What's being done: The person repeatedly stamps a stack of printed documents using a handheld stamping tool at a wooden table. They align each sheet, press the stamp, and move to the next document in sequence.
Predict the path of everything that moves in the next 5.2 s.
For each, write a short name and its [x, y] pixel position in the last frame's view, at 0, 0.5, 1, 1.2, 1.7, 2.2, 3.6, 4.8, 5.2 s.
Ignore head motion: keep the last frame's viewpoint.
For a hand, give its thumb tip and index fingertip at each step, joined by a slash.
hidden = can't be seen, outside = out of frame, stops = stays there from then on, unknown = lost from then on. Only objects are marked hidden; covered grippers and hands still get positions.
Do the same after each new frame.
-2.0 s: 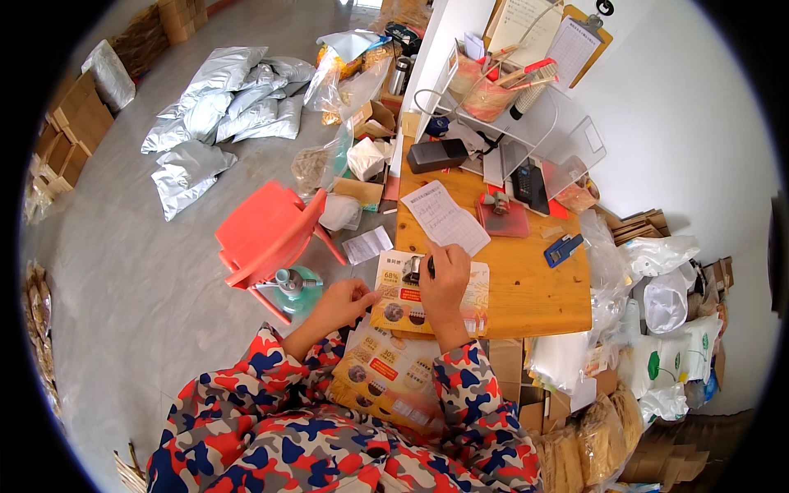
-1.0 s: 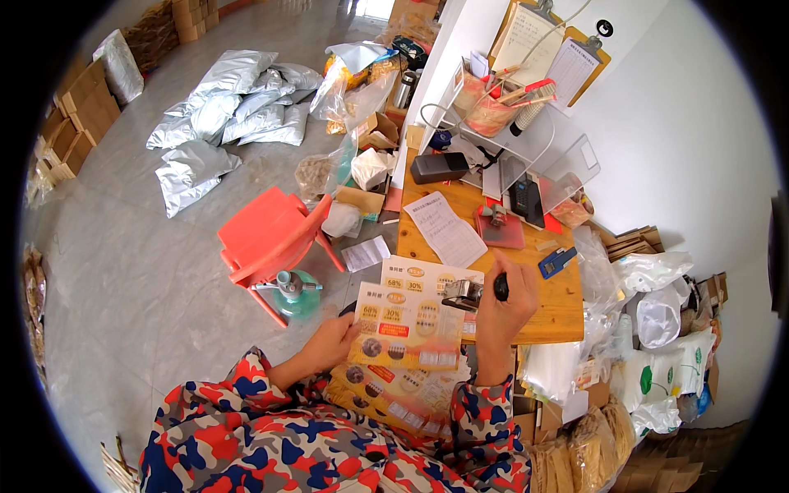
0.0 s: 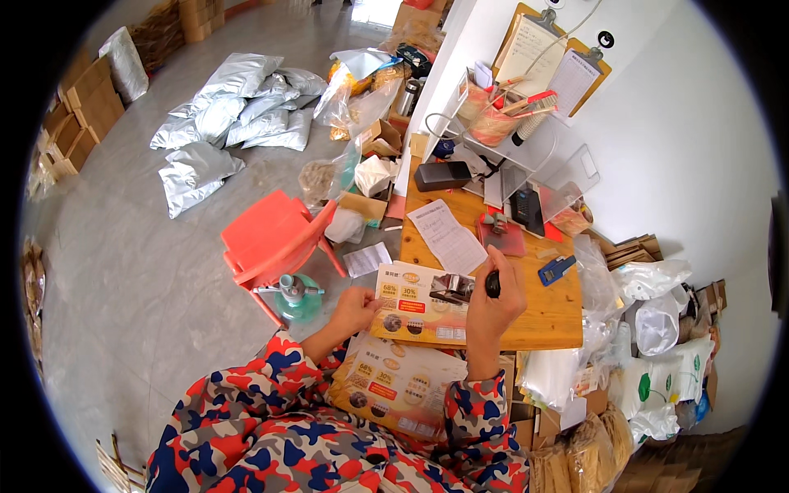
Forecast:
metal hand stamp with black knob: [464, 288] [484, 306] [433, 279] [427, 279] [470, 292] [453, 282] [465, 289] [480, 308] [489, 319]
yellow printed label sheet: [425, 304] [412, 314] [393, 385] [393, 385] [393, 385] hidden hidden hidden hidden
yellow printed label sheet: hidden hidden [428, 306] [428, 306] [420, 305] [399, 368] hidden hidden hidden
yellow printed label sheet: hidden hidden hidden hidden hidden [434, 304] [403, 355] [401, 387] [401, 387]
left hand: [381, 301]/[376, 309] [360, 313]/[355, 311] [362, 344]/[341, 349] [377, 307]/[364, 312] [378, 294]/[372, 297] [353, 358]/[347, 353] [356, 344]/[348, 341] [378, 298]/[372, 301] [378, 299]/[370, 298]
right hand: [488, 263]/[492, 248] [509, 281]/[514, 266] [445, 257]/[446, 245] [440, 262]/[440, 252] [495, 267]/[498, 252] [471, 256]/[472, 242] [486, 261]/[489, 246] [506, 277]/[513, 262] [519, 288]/[525, 275]

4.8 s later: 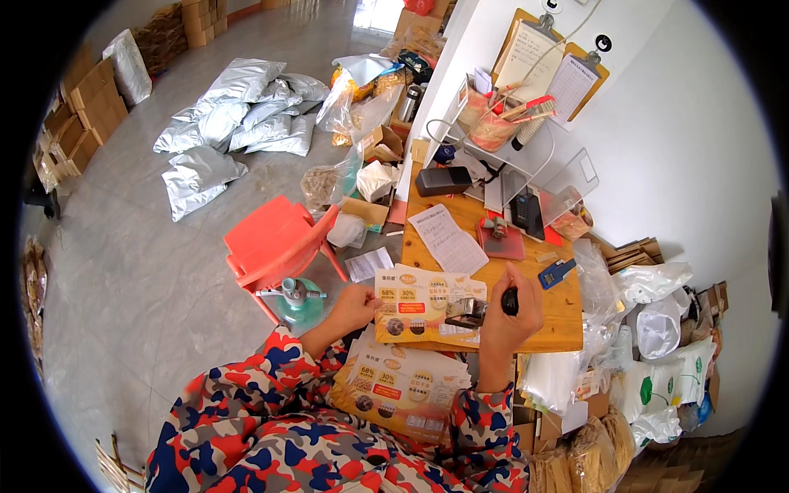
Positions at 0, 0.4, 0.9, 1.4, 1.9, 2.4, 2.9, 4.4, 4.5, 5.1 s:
metal hand stamp with black knob: [478, 309] [488, 321] [482, 325] [484, 326] [463, 302] [425, 288] [472, 303] [503, 308] [506, 311] [516, 314]
yellow printed label sheet: [430, 308] [427, 310] [425, 309] [424, 312] [401, 383] [392, 385] [392, 385] hidden hidden hidden
yellow printed label sheet: hidden hidden hidden hidden [430, 307] [430, 307] [427, 308] [400, 389] [400, 389] hidden
yellow printed label sheet: hidden hidden hidden hidden hidden hidden hidden [424, 306] [423, 306] [395, 396]
left hand: [379, 302]/[373, 305] [378, 302]/[371, 302] [376, 300]/[365, 302] [374, 305]/[370, 304] [359, 369]/[351, 366] [383, 312]/[366, 319] [382, 304]/[377, 312] [380, 304]/[374, 316] [379, 305]/[373, 316] [351, 393]/[340, 383]
right hand: [504, 279]/[511, 264] [517, 290]/[523, 277] [511, 295]/[516, 283] [512, 297]/[517, 286] [483, 275]/[486, 261] [438, 270]/[438, 260] [503, 274]/[508, 261] [528, 279]/[531, 269] [534, 283]/[537, 273] [528, 296]/[551, 281]

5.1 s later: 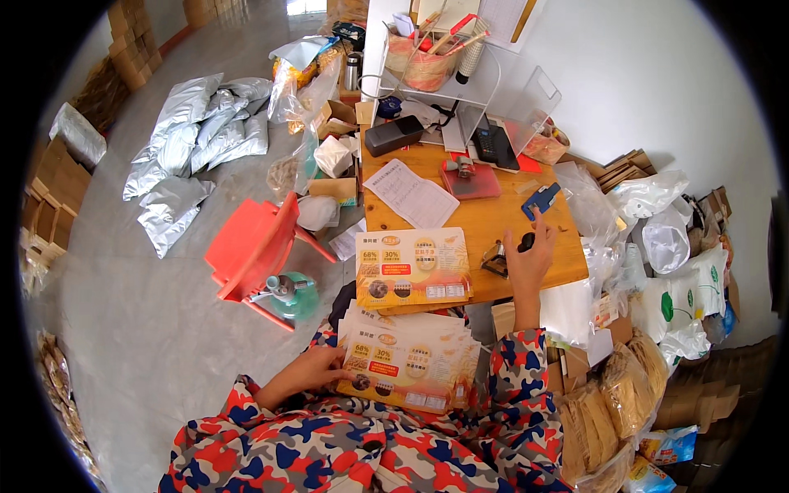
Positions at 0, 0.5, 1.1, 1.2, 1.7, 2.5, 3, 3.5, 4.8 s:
stack of yellow printed sheets: [408, 364] [405, 361] [404, 363] [402, 361] [402, 375] [401, 366] [405, 348] [406, 348] [403, 361]
left hand: [355, 374]/[343, 366] [358, 342]/[338, 307] [356, 350]/[348, 318] [353, 351]/[349, 321] [351, 354]/[352, 330] [354, 369]/[355, 318] [347, 347]/[351, 320] [333, 326]/[339, 320] [322, 315]/[348, 339]
right hand: [514, 232]/[535, 211] [521, 255]/[567, 237] [445, 374]/[457, 360] [441, 383]/[455, 366] [445, 408]/[449, 390] [447, 387]/[459, 361] [440, 372]/[468, 341] [442, 376]/[474, 340] [484, 357]/[462, 361]

